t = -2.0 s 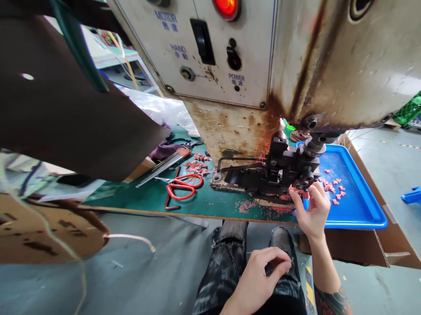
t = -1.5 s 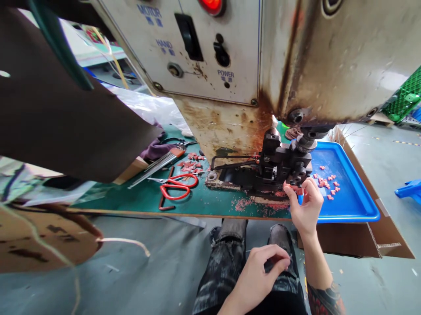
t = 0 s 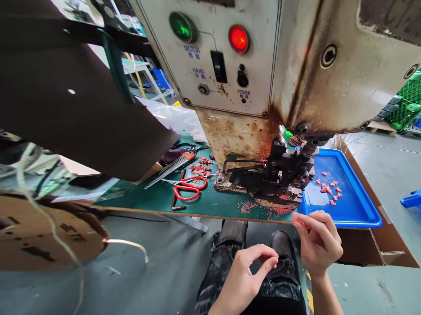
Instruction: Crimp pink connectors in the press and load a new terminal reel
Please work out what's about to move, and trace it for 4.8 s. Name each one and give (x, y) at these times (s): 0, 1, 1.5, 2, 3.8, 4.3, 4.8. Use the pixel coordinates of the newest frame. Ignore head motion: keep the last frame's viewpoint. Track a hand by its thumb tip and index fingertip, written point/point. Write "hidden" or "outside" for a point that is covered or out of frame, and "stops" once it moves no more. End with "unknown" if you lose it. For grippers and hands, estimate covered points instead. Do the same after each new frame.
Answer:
small pink connector: (295, 215) (290, 189) (290, 189) (289, 188) hidden hidden hidden
left hand: (277, 256)/(277, 266) (279, 258)/(281, 265) (277, 257)/(280, 266) (278, 259)/(280, 267) (190, 166)/(193, 167) (223, 170)/(220, 169) (204, 181)/(208, 181)
right hand: (297, 216)/(297, 217) (293, 188)/(302, 203) (291, 188)/(303, 206) (291, 188)/(300, 203) unknown

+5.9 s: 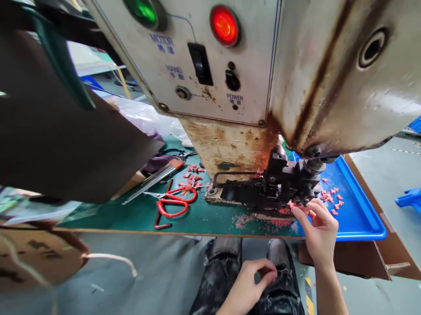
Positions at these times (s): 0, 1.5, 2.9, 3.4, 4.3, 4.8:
small pink connector: hidden hidden hidden hidden (243, 265) (268, 251)
left hand: (275, 272)/(275, 279) (264, 276)/(266, 283) (204, 178)/(209, 183) (214, 179)/(211, 177) (237, 261)/(239, 263) (254, 248)/(262, 251)
right hand: (294, 208)/(298, 220) (292, 203)/(302, 214) (291, 267)/(293, 268) unknown

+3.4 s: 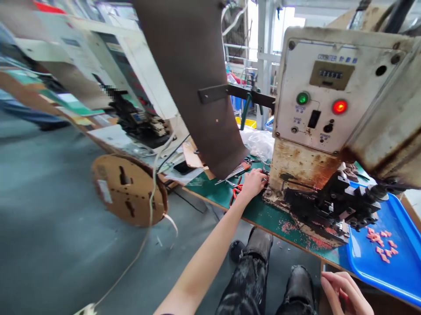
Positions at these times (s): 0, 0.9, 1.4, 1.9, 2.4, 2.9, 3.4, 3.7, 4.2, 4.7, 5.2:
small pink connector: hidden (300, 248) (316, 250) (323, 252) (341, 227) (347, 225) (338, 219) (338, 219) (336, 222) (346, 239) hidden
left hand: (268, 182)/(266, 179) (296, 243)/(298, 245) (307, 241)/(313, 247) (322, 250)/(322, 259) (321, 254)/(317, 264) (308, 297)/(306, 304) (295, 288)/(291, 296) (294, 288)/(291, 295) (292, 288)/(289, 296) (292, 285)/(290, 295) (288, 252)/(288, 260)

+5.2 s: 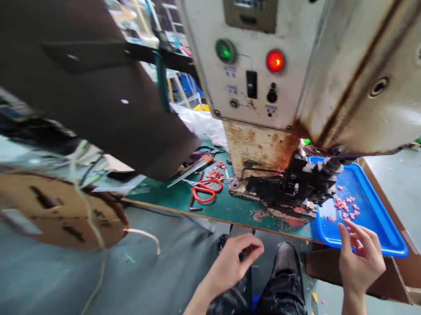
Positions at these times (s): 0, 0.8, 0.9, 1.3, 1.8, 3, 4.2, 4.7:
small pink connector: hidden (224, 179) (229, 188) (274, 242) (286, 238) (304, 202) (309, 215) (339, 223)
left hand: (259, 244)/(260, 251) (223, 182)/(226, 182) (226, 192)/(228, 190) (279, 244)/(272, 246) (293, 240)/(285, 242) (274, 275)/(277, 277) (274, 274)/(277, 278) (259, 251)/(262, 255)
right hand: (339, 224)/(342, 224) (303, 255)/(303, 255) (297, 257)/(296, 258) (279, 247)/(276, 248) (293, 240)/(289, 240) (306, 204)/(310, 216) (313, 217)/(313, 217) (340, 228)/(343, 229)

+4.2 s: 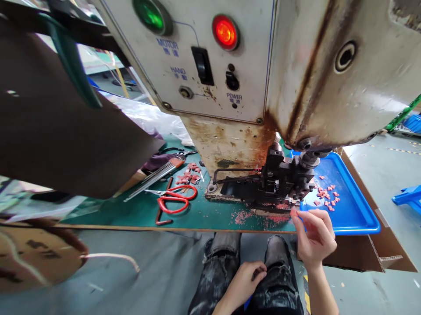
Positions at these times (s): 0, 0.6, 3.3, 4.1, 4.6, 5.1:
small pink connector: (293, 212) (323, 214) (323, 225) stops
small pink connector: hidden hidden hidden (270, 246) (292, 203) (299, 203)
left hand: (265, 274)/(268, 276) (245, 256)/(249, 259) (190, 166)/(186, 171) (254, 263)/(263, 263) (256, 264)/(262, 259) (255, 266)/(260, 261)
right hand: (297, 213)/(297, 214) (324, 220)/(326, 220) (279, 267)/(280, 267) (271, 251)/(271, 252) (295, 206)/(294, 207) (298, 199)/(299, 203)

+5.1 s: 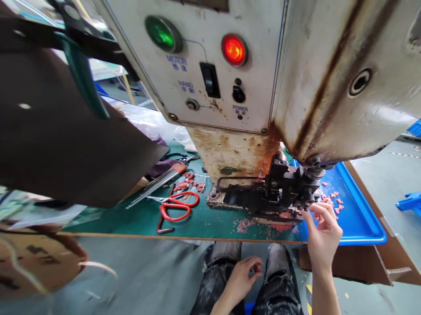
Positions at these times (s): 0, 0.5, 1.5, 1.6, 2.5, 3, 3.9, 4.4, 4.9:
small pink connector: (303, 212) (304, 211) (292, 206) (291, 205) (317, 231) hidden hidden hidden hidden
small pink connector: hidden hidden hidden hidden hidden (272, 260) (279, 256) (294, 211) (291, 206)
left hand: (257, 275)/(263, 270) (257, 276)/(262, 272) (257, 276)/(262, 273) (257, 276)/(262, 273) (269, 269)/(271, 270) (276, 264)/(277, 259) (278, 254)/(283, 264) (277, 268)/(278, 276) (265, 280)/(268, 284)
right hand: (303, 207)/(303, 211) (302, 207)/(303, 211) (294, 206)/(300, 217) (294, 206)/(301, 218) (319, 230)/(321, 231) (292, 259)/(289, 256) (281, 259)/(278, 259) (297, 214)/(296, 217) (294, 207)/(299, 220)

